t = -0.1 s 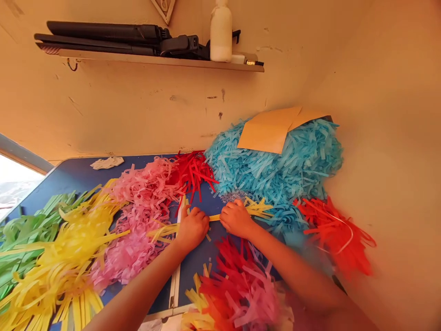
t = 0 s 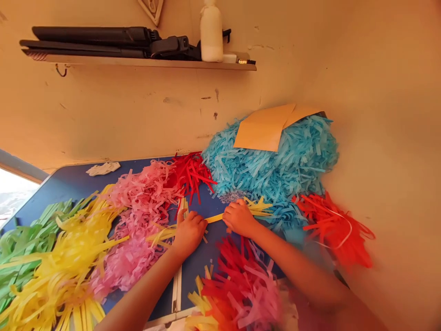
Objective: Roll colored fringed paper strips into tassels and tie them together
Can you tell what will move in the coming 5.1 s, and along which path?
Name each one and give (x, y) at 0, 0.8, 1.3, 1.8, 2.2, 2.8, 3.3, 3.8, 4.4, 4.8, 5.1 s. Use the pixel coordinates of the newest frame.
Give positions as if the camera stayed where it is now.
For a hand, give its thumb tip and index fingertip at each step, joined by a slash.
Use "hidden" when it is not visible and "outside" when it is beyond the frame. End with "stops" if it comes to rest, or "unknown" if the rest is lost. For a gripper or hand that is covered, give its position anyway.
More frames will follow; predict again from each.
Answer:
yellow fringed paper strip: (215, 218) (216, 217) (212, 221) (215, 220) (216, 219) (213, 219) (216, 223) (217, 222) (205, 212) (168, 233) (141, 258)
left hand: (206, 223)/(207, 226) (203, 218)/(199, 223) (204, 225)/(205, 227) (203, 220)/(200, 225) (205, 222)/(210, 221) (209, 221)/(211, 224) (203, 226)/(204, 228) (206, 224)/(210, 224) (201, 214)/(205, 215) (163, 232)/(166, 235) (139, 259)/(147, 253)
right hand: (224, 218)/(226, 220) (230, 211)/(234, 215) (221, 220)/(222, 223) (225, 215)/(229, 218) (225, 216)/(225, 218) (217, 219)/(219, 221) (228, 220)/(229, 221) (228, 216)/(227, 218) (207, 210)/(208, 212) (163, 238)/(179, 234) (123, 262)/(137, 252)

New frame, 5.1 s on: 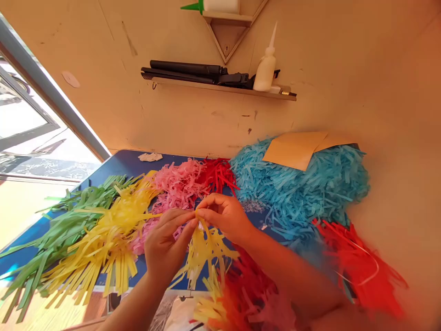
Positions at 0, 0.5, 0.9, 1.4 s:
yellow fringed paper strip: (198, 219) (161, 233) (226, 239) (257, 245)
left hand: (195, 220)/(199, 218) (164, 226)/(160, 236) (229, 241)/(230, 243) (253, 245)/(259, 248)
right hand: (193, 214)/(196, 214) (228, 256)/(223, 260) (238, 239)/(234, 239) (261, 247)/(260, 242)

